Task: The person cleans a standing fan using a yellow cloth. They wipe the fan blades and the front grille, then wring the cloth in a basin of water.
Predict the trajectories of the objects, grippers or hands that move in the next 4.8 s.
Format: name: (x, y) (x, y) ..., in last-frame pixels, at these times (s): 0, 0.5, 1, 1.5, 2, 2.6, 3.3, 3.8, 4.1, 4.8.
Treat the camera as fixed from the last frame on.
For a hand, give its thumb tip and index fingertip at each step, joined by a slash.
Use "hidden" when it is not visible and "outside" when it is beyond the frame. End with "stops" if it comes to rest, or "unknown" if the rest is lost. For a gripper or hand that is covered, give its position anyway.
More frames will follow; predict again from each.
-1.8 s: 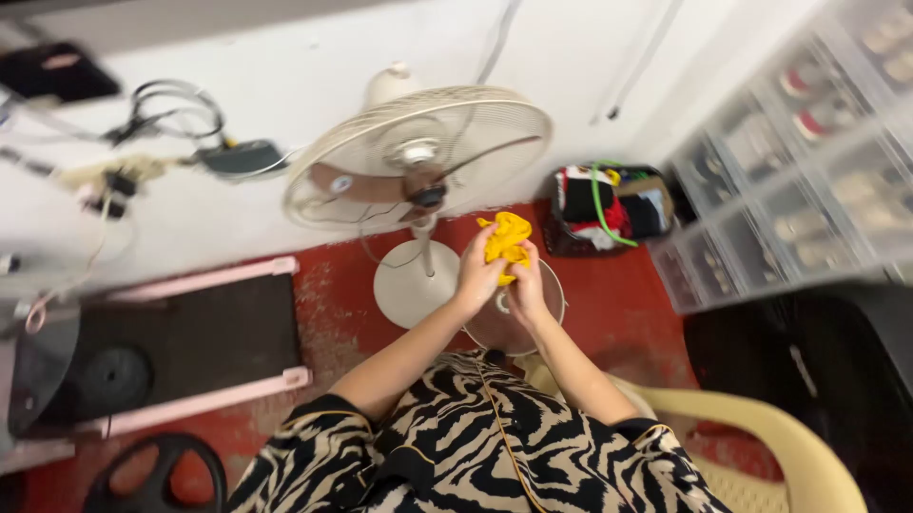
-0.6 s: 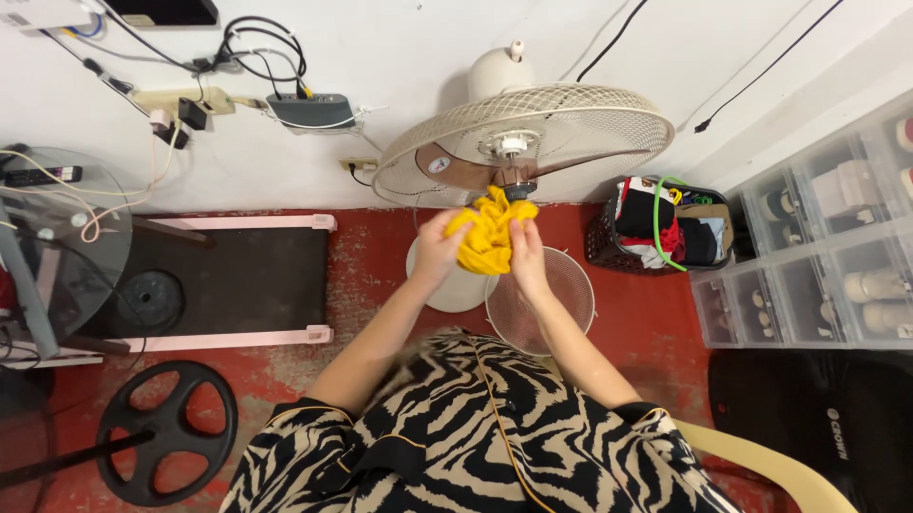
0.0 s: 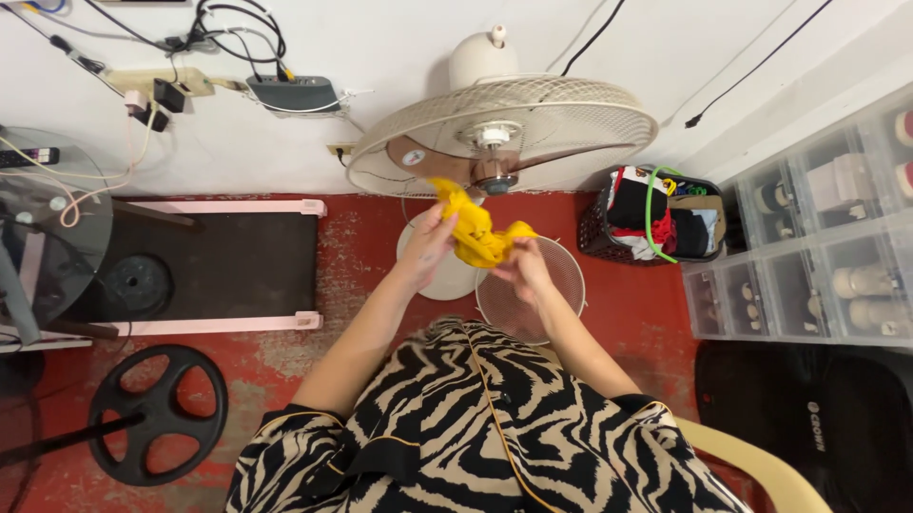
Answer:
yellow cloth: (476, 232) (477, 226) (524, 232) (676, 135) (603, 144) (622, 151) (501, 204) (488, 206) (494, 219) (489, 209)
translucent brown fan blades: (494, 171) (494, 171) (494, 171) (494, 171) (428, 204) (428, 201) (394, 204) (402, 187) (403, 186) (388, 195)
left hand: (453, 214)/(464, 202) (472, 209)/(471, 179) (478, 192)/(482, 172) (440, 194)/(407, 171) (483, 196)/(411, 184) (467, 193)/(410, 180) (455, 207)/(426, 175) (475, 203)/(454, 164) (476, 205)/(454, 165) (466, 201)/(446, 164)
right hand: (510, 253)/(512, 236) (495, 253)/(503, 213) (587, 208)/(558, 185) (701, 168)/(729, 89) (602, 118)/(603, 93) (647, 130)/(658, 107) (507, 202)/(508, 179) (496, 199)/(481, 179) (496, 194)/(478, 181) (499, 182)/(484, 171)

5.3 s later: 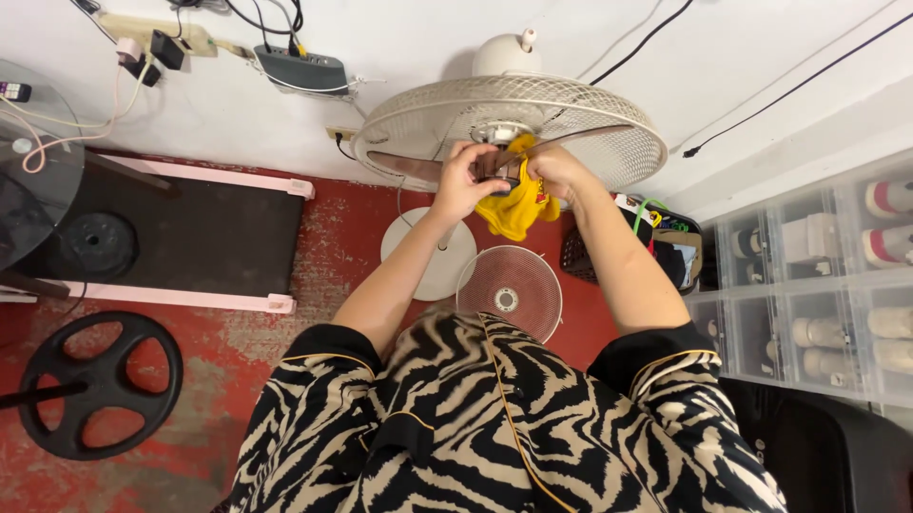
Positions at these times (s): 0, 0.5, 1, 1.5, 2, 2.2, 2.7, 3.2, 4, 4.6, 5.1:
yellow cloth: (519, 201) (531, 203) (518, 203) (538, 184) (529, 193) (528, 193) (518, 197) (509, 197) (515, 206) (545, 213) (526, 210)
left hand: (509, 187)/(495, 149) (508, 193)/(494, 156) (502, 191)/(490, 154) (492, 184)/(483, 149) (491, 182)/(482, 148) (488, 185)/(479, 150) (493, 186)/(479, 152) (495, 183)/(479, 146) (487, 190)/(471, 180) (505, 177)/(472, 162) (506, 178)/(461, 153)
right hand: (529, 176)/(519, 163) (519, 171)/(515, 172) (527, 176)/(514, 167) (584, 150)/(558, 131) (534, 169)/(512, 142) (526, 164)/(511, 157) (514, 159)/(497, 157) (549, 167)/(530, 140) (530, 196)/(543, 170) (551, 168)/(539, 148) (522, 169)/(506, 160)

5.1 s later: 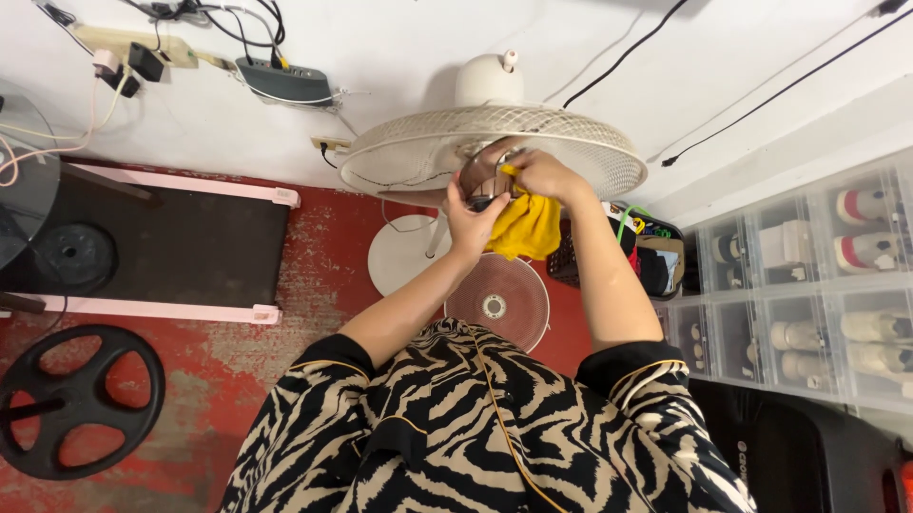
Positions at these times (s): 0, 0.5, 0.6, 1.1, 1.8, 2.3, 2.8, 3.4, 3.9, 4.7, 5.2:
yellow cloth: (525, 222) (527, 215) (527, 216) (511, 207) (509, 181) (512, 178) (505, 162) (505, 173) (511, 171) (508, 178) (511, 161)
translucent brown fan blades: (484, 184) (483, 177) (484, 177) (469, 161) (467, 142) (471, 136) (470, 125) stops
left hand: (506, 192)/(462, 168) (501, 189)/(467, 168) (501, 190)/(473, 167) (488, 176)/(451, 151) (484, 155)/(446, 129) (489, 149)/(447, 123) (493, 139)/(450, 114) (496, 138)/(456, 112) (497, 137)/(458, 114) stops
right hand: (521, 183)/(505, 174) (517, 180)/(499, 180) (516, 181)/(499, 181) (503, 166)/(488, 167) (501, 147)/(485, 144) (502, 142)/(491, 138) (509, 119)/(497, 105) (508, 129)/(497, 117) (499, 120)/(483, 117) (517, 120)/(515, 116) (526, 132)/(515, 100)

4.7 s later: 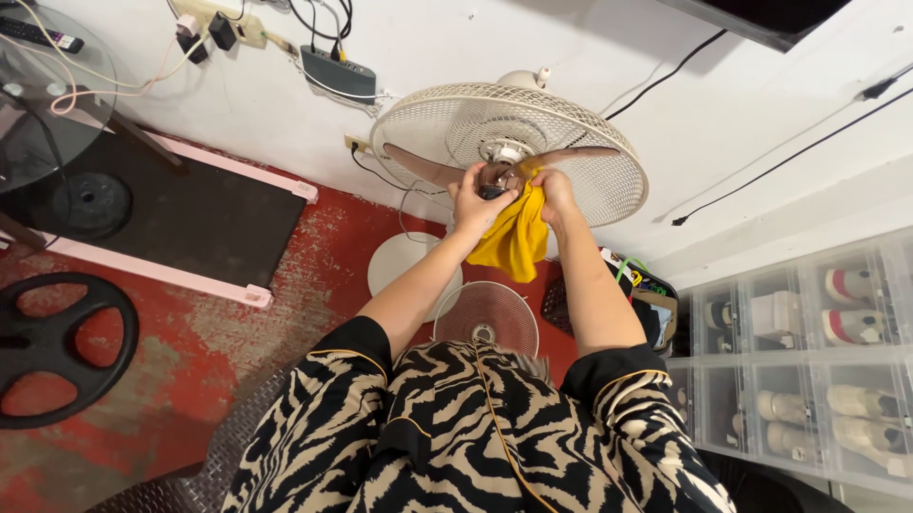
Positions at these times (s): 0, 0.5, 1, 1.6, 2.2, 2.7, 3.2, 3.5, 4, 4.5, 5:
yellow cloth: (516, 232) (523, 220) (533, 225) (546, 254) (542, 247) (538, 234) (561, 188) (555, 171) (548, 170) stops
translucent brown fan blades: (496, 180) (495, 178) (505, 187) (506, 197) (506, 197) (504, 189) (515, 176) (514, 166) (521, 164) stops
left hand: (515, 193)/(481, 163) (515, 191)/(484, 164) (515, 203)/(491, 187) (542, 216)/(544, 212) (547, 214)/(548, 205) (521, 207)/(505, 205) (530, 174)/(482, 182) (527, 164)/(492, 168) (538, 166)/(494, 160) (540, 164)/(503, 160) (537, 159)/(503, 158)
right hand: (534, 177)/(533, 173) (543, 195)/(537, 162) (548, 202)/(546, 174) (562, 218)/(553, 210) (555, 228)/(563, 199) (556, 209)/(558, 197) (580, 174)/(589, 154) (577, 150)/(568, 145) (554, 151)/(545, 147) (555, 145)/(544, 142) (552, 141)/(540, 136)

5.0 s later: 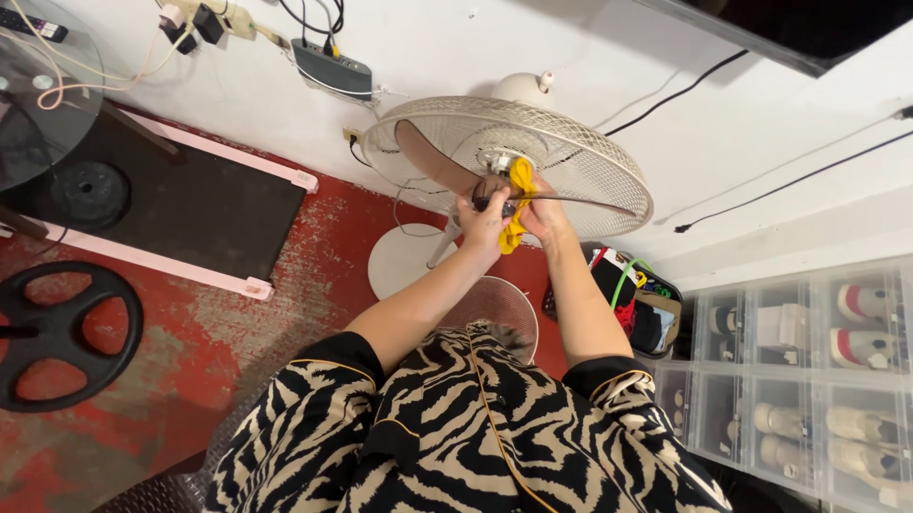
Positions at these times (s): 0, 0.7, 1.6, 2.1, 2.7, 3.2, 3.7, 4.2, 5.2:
yellow cloth: (518, 197) (517, 205) (526, 227) (545, 237) (529, 221) (532, 227) (536, 231) (531, 230) (517, 230)
left hand: (507, 189)/(474, 184) (495, 184)/(477, 188) (501, 184)/(474, 181) (520, 191)/(464, 173) (520, 201)/(470, 171) (518, 203)/(471, 170) (517, 203)/(470, 169) stops
right hand: (525, 168)/(513, 162) (531, 169)/(517, 165) (557, 211)/(547, 194) (571, 198)/(579, 188) (524, 173)/(514, 166) (517, 173)/(508, 170) (515, 174)/(498, 176) (513, 173)/(499, 172) (518, 187)/(515, 172)

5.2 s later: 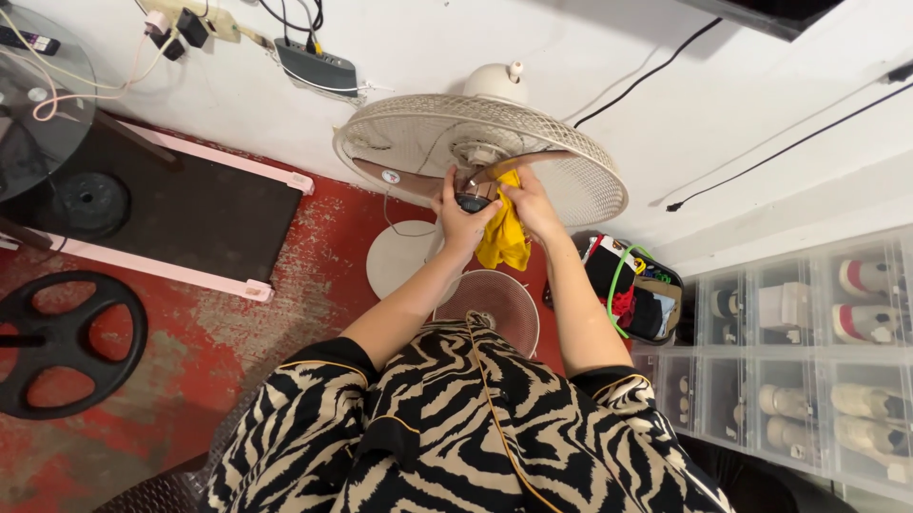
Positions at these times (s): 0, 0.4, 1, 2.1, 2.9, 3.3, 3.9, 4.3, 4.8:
yellow cloth: (505, 228) (499, 220) (499, 230) (517, 245) (515, 239) (518, 242) (525, 245) (523, 243) (509, 235)
translucent brown fan blades: (475, 188) (476, 195) (474, 206) (470, 209) (468, 203) stops
left hand: (500, 203)/(449, 166) (494, 215)/(453, 171) (492, 229)/(466, 180) (492, 224)/(445, 187) (491, 218)/(447, 181) stops
right hand: (503, 185)/(499, 170) (502, 183)/(493, 169) (502, 185)/(490, 186) (498, 198)/(486, 199) (499, 184)/(487, 182) (498, 190)/(484, 189) (496, 189)/(479, 185) (501, 181)/(488, 183) (522, 171)/(506, 179)

